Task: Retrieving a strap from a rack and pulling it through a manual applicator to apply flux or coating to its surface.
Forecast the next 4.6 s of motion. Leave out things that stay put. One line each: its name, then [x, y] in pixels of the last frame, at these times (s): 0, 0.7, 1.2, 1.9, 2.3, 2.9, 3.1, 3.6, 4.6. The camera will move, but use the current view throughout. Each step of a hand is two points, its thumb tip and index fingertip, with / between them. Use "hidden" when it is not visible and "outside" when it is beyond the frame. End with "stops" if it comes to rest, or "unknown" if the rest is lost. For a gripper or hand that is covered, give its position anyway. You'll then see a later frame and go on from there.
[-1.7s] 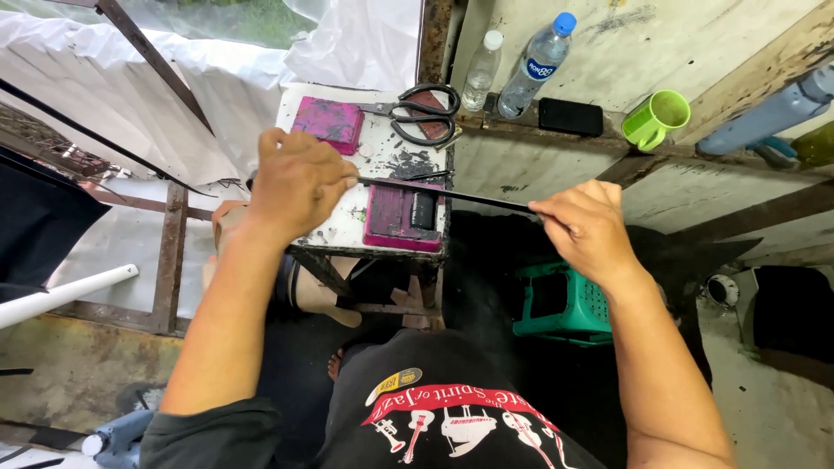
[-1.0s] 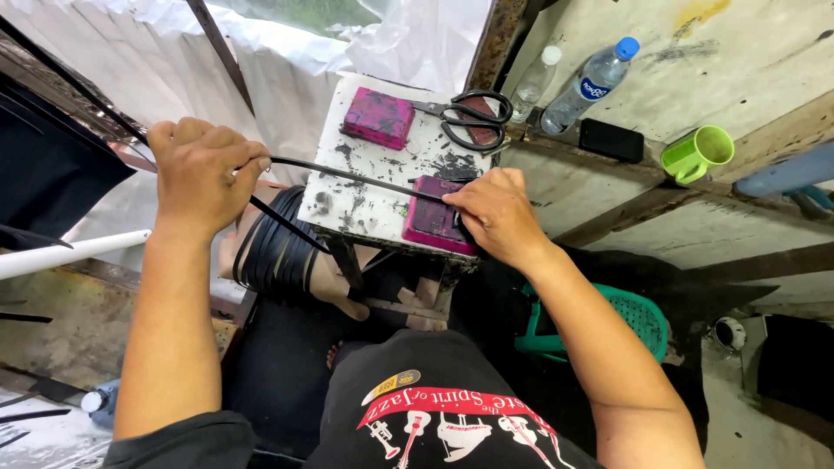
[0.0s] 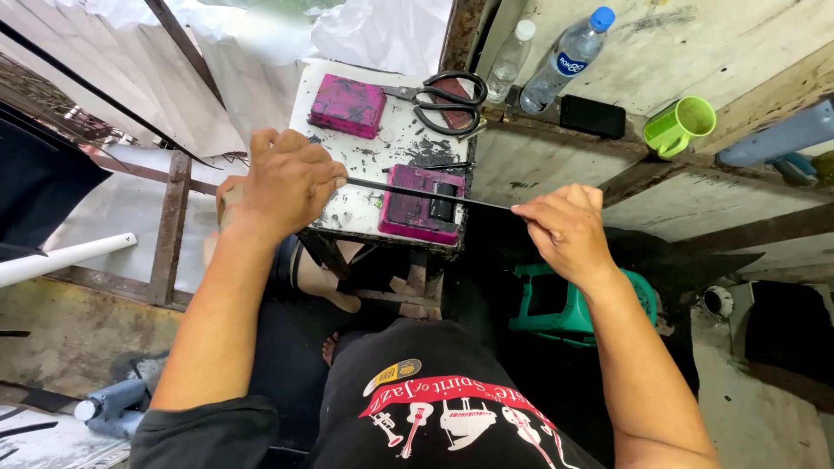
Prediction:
long black strap: [427, 194] [505, 208] [522, 210] [508, 209] [470, 208] [388, 185] [387, 184] [398, 185] [381, 184]
left hand: [340, 178]/[340, 176] [422, 190]/[415, 189] [444, 196]/[437, 195] [459, 198]/[463, 197] [453, 197]/[460, 197] [330, 182]/[338, 170] [325, 182]/[333, 171] [336, 188]/[338, 180] [320, 181]/[321, 175]
right hand: [527, 213]/[516, 214] [600, 228]/[589, 228] [615, 234]/[606, 231] [581, 219]/[563, 215] [499, 210]/[484, 207] [474, 198]/[460, 196] [471, 197]/[455, 194] [481, 192]/[465, 191] [460, 192]/[444, 191]

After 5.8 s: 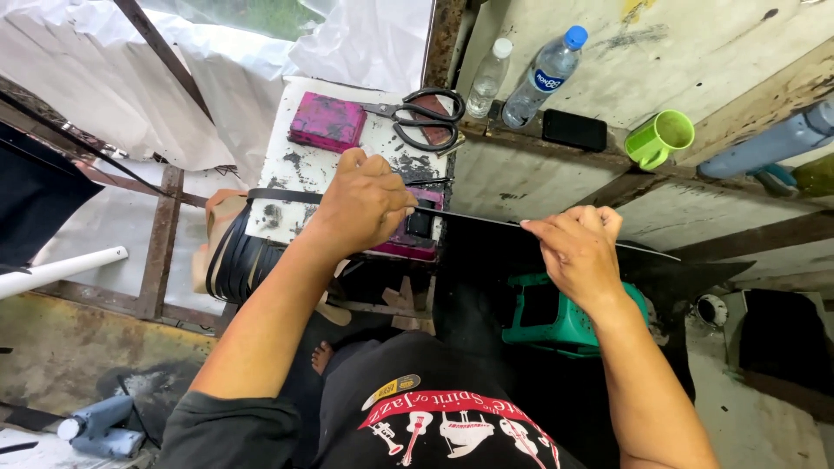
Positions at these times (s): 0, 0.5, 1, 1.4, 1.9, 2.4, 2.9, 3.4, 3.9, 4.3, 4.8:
long black strap: [467, 218] [464, 221] [404, 204] [395, 202] [441, 210] [472, 218] [471, 222] [393, 205] [396, 210] [440, 217] [477, 225]
left hand: [411, 202]/[406, 207] [422, 208]/[424, 204] [352, 200]/[355, 191] [349, 194]/[345, 189] [396, 202]/[390, 199] [425, 208]/[422, 202] [444, 213]/[446, 209] [332, 198]/[331, 191] [339, 200]/[336, 194] [385, 211]/[379, 204] [420, 216]/[417, 212]
right hand: [542, 231]/[525, 229] [525, 223]/[509, 221] [469, 214]/[454, 210] [460, 216]/[441, 211] [507, 226]/[486, 220] [540, 229]/[519, 227] [509, 225]/[493, 219] [474, 220]/[458, 215] [475, 224]/[459, 219] [518, 229]/[501, 226] [553, 237]/[538, 234]

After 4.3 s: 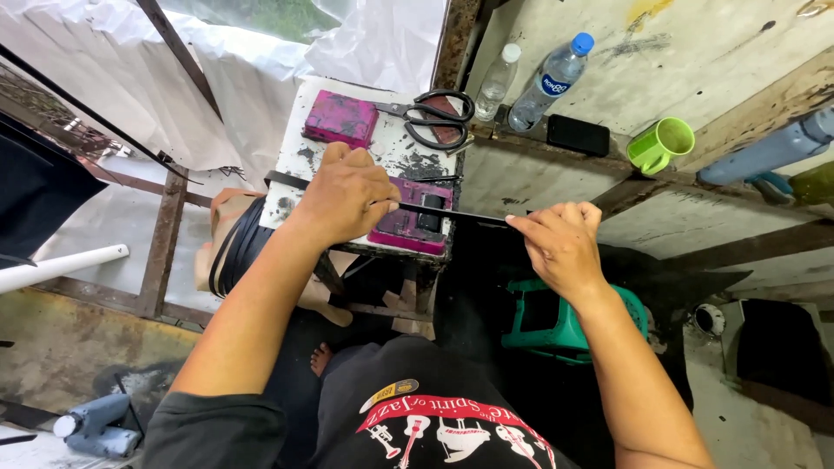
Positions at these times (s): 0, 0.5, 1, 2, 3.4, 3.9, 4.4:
long black strap: [451, 214] [487, 222] [489, 218] [408, 211] [503, 229] [482, 223] [405, 208]
left hand: [397, 207]/[392, 200] [432, 212]/[429, 208] [452, 206]/[452, 203] [347, 199]/[344, 193] [446, 215]/[446, 212] [447, 213]/[451, 208] [339, 194]/[337, 194]
right hand: [527, 227]/[510, 223] [560, 235]/[545, 233] [541, 226]/[521, 220] [485, 227]/[471, 222] [573, 234]/[558, 233] [512, 231]/[498, 220] [488, 222]/[468, 220]

